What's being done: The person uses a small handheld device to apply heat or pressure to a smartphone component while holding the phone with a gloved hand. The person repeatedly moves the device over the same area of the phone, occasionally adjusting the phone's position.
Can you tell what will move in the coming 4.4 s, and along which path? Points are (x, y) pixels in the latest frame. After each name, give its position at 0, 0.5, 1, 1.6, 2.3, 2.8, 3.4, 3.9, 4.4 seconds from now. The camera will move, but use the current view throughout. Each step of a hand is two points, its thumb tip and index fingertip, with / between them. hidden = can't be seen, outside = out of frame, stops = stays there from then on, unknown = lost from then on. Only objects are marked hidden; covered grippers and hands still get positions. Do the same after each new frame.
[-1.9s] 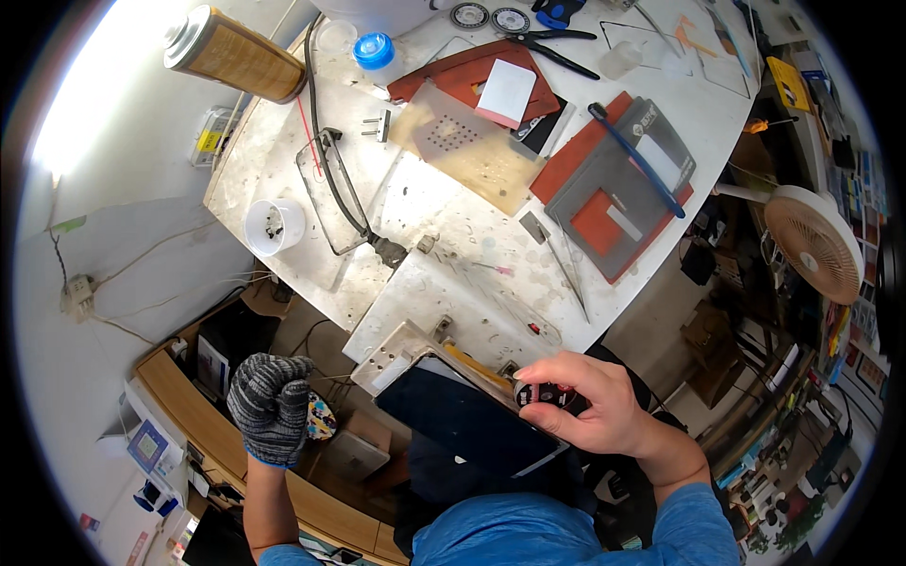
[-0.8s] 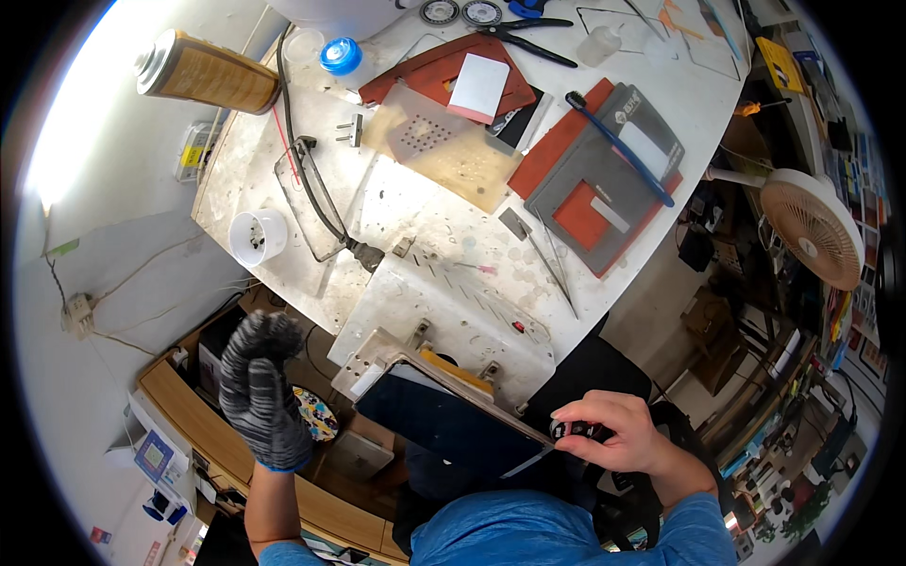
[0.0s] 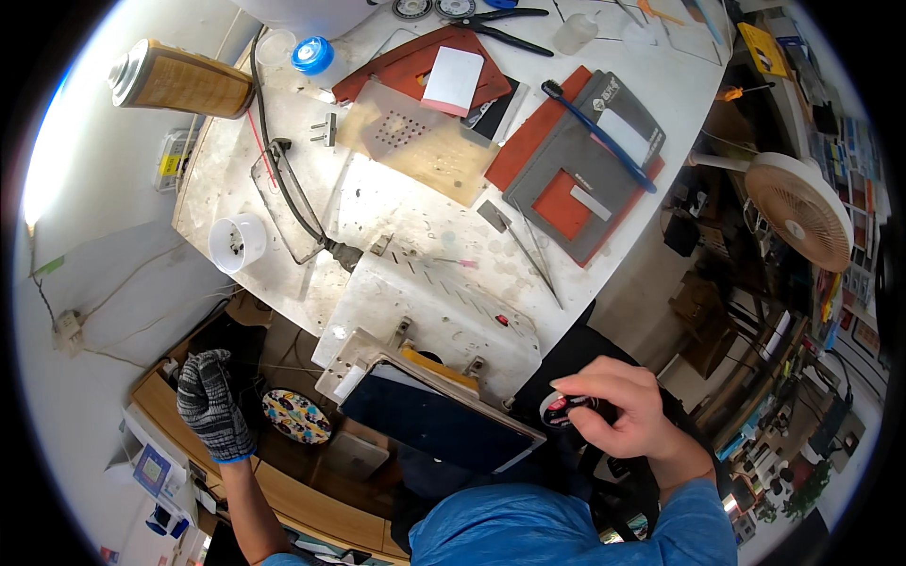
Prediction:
small black and red spool of cutting wire: (565, 409) (532, 399) (515, 395) (541, 412) (583, 427) (578, 399) (556, 402) (542, 384) (524, 393)
left hand: (208, 361)/(213, 354) (213, 367)/(224, 362) (217, 369)/(224, 362) (228, 368)/(234, 365) (274, 372)/(271, 376) (290, 376)/(284, 377) (292, 379)/(288, 375) (303, 425)/(300, 424) (306, 419)/(301, 415)
right hand: (575, 411)/(556, 389) (545, 397)/(519, 382) (504, 415)/(495, 373) (529, 429)/(523, 395) (569, 442)/(568, 414) (585, 408)/(587, 384) (556, 401)/(547, 380) (542, 390)/(530, 365) (514, 397)/(499, 363)

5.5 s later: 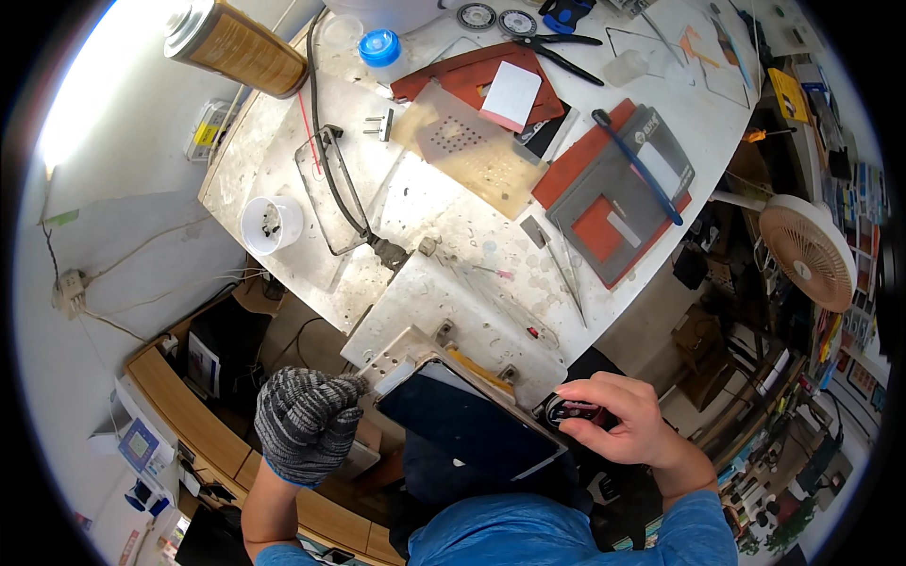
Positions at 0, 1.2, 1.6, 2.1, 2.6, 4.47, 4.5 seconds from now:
small black and red spool of cutting wire: (572, 412) (566, 403) (541, 396) (550, 400) (572, 419) (568, 409) (567, 409)
left hand: (354, 401)/(356, 388) (216, 370)/(234, 367) (224, 368)/(240, 366) (228, 372)/(242, 372) (245, 380)/(257, 378) (312, 373)/(315, 369) (312, 374)/(315, 370)
right hand: (566, 424)/(559, 389) (563, 398)/(540, 376) (548, 403)/(531, 368) (530, 417)/(528, 380) (552, 433)/(554, 400) (580, 406)/(563, 391) (578, 405)/(559, 389)

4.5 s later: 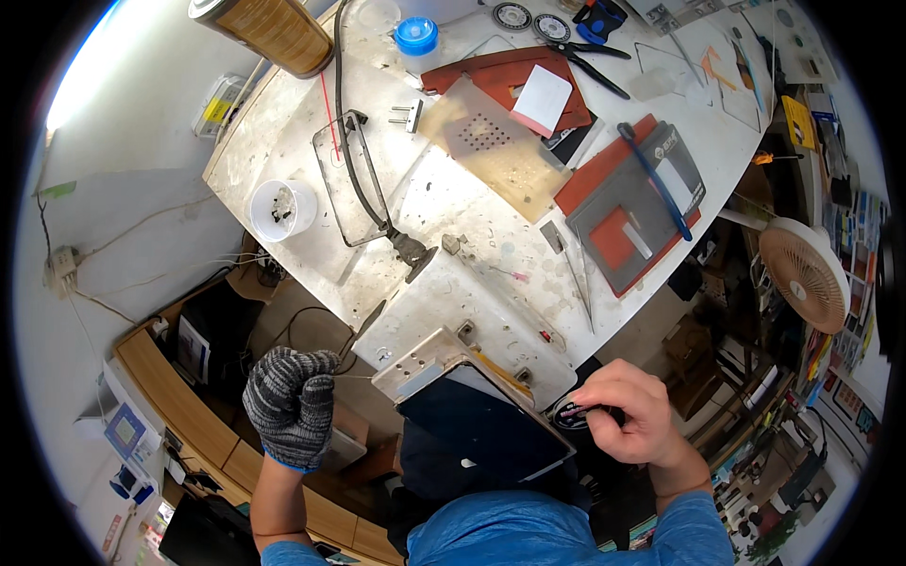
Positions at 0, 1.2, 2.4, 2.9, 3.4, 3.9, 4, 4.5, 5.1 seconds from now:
small black and red spool of cutting wire: (580, 413) (584, 408) (600, 408) (584, 414) (562, 406) (571, 410) (573, 416) (591, 429) (622, 421)
left hand: (324, 370)/(326, 366) (370, 431)/(363, 422) (383, 405)/(374, 398) (226, 375)/(238, 332) (204, 372)/(217, 366) (206, 375)/(217, 368) (208, 375)/(219, 368) (224, 376)/(234, 367) (269, 366)/(279, 368)
right hand: (589, 409)/(575, 393) (565, 420)/(570, 390) (584, 423)/(593, 392) (584, 420)/(582, 393) (570, 406)/(556, 387) (553, 427)/(555, 390) (554, 430)/(556, 393) (573, 440)/(577, 408) (604, 434)/(613, 403)

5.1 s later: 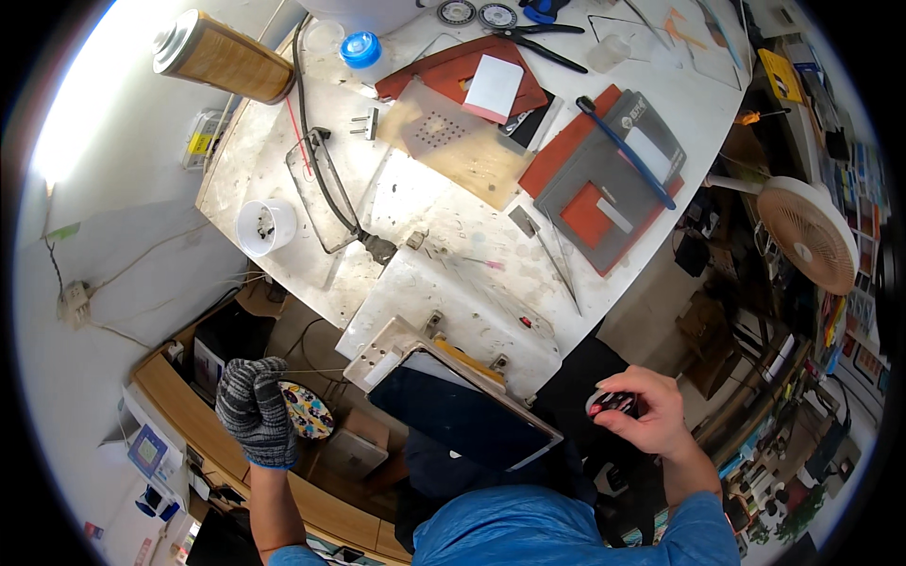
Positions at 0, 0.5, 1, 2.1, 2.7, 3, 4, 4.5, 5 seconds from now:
small black and red spool of cutting wire: (613, 405) (645, 296) (597, 185) (645, 343) (640, 334) (638, 326) (625, 326) (644, 255) (635, 233)
left hand: (262, 369)/(273, 371) (275, 363)/(276, 370) (276, 366)/(279, 368) (295, 406)/(288, 409) (292, 397)/(285, 401) (278, 433)/(284, 425) (349, 358)/(362, 334) (359, 364)/(364, 361) (361, 365)/(365, 355)
right hand: (595, 419)/(600, 386) (637, 305)/(641, 264) (599, 185)/(594, 153) (646, 348)/(645, 312) (644, 336)/(642, 302) (638, 324)/(637, 292) (626, 327)/(622, 296) (651, 250)/(644, 218) (643, 227)/(636, 199)

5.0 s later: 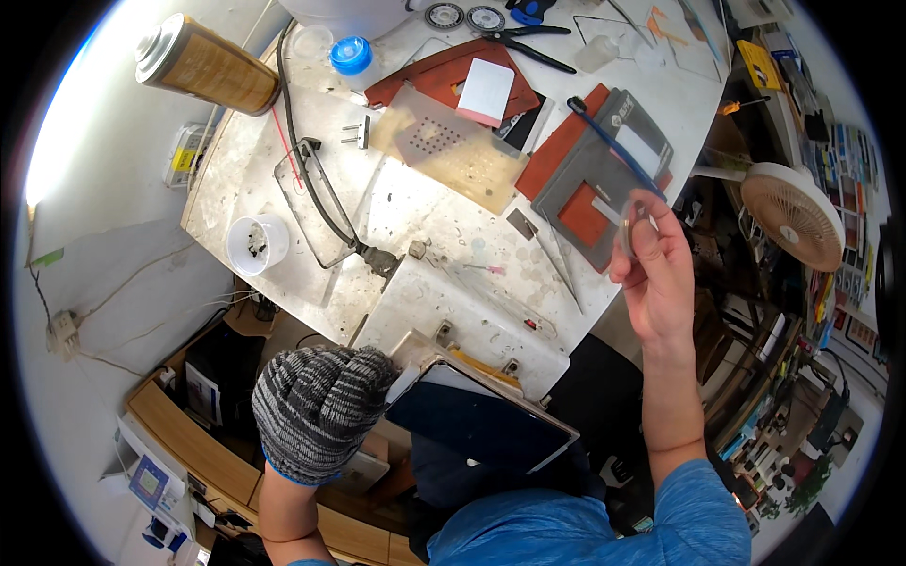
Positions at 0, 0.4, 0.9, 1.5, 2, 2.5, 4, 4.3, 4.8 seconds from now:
small black and red spool of cutting wire: (634, 229) (621, 172) (555, 125) (640, 264) (639, 272) (639, 285) (589, 363) (579, 364) (571, 369)
left hand: (371, 382)/(376, 372) (366, 384)/(371, 381) (365, 384)/(370, 380) (365, 416)/(376, 384) (367, 419)/(371, 408) (366, 437)/(364, 405) (328, 459)/(330, 457) (317, 467)/(315, 467) (293, 473)/(295, 477)
right hand: (643, 223)/(632, 196) (636, 170)/(615, 135) (570, 115)/(549, 96) (646, 256)/(635, 228) (646, 265)/(634, 236) (644, 280)/(635, 248) (581, 363)/(576, 330) (571, 359)/(561, 332) (564, 363)/(553, 337)

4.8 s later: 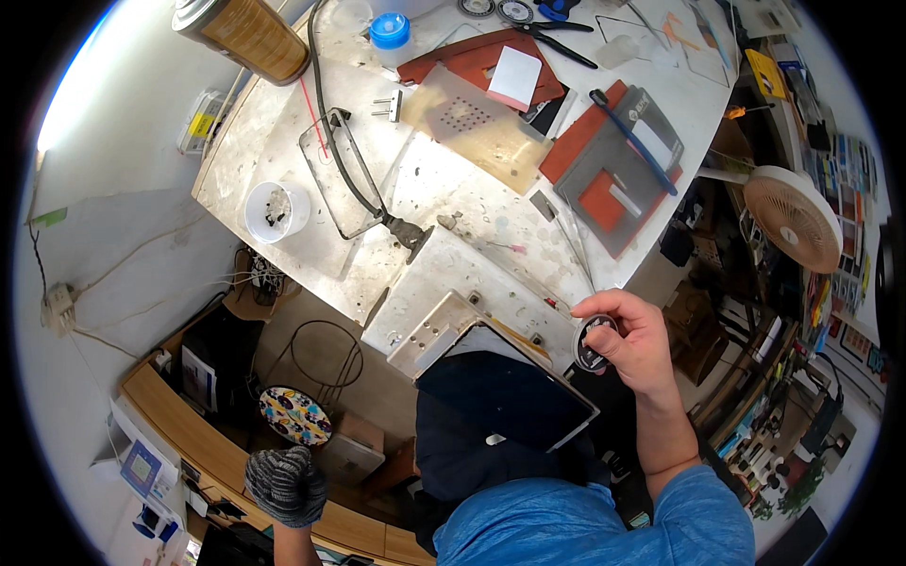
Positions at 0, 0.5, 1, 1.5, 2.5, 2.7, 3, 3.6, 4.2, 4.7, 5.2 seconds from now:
small black and red spool of cutting wire: (596, 342) (591, 333) (584, 334) (588, 322) (591, 323) (589, 323) (585, 320) (577, 321) (570, 327) stops
left hand: (298, 456)/(301, 460) (278, 460)/(281, 463) (267, 468)/(263, 470) (238, 443)/(240, 435) (387, 393)/(374, 392) (380, 395)/(367, 399) (370, 398)/(359, 404) (325, 405)/(319, 410) (298, 415)/(294, 418) (268, 422)/(266, 427) (245, 428)/(251, 432)
right hand: (590, 335)/(577, 313) (578, 330)/(567, 306) (575, 329)/(565, 302) (578, 312)/(568, 290) (584, 312)/(574, 292) (585, 312)/(573, 291) (581, 312)/(570, 286) (570, 322)/(561, 288) (564, 327)/(553, 295) (560, 337)/(547, 304) (558, 337)/(547, 301)

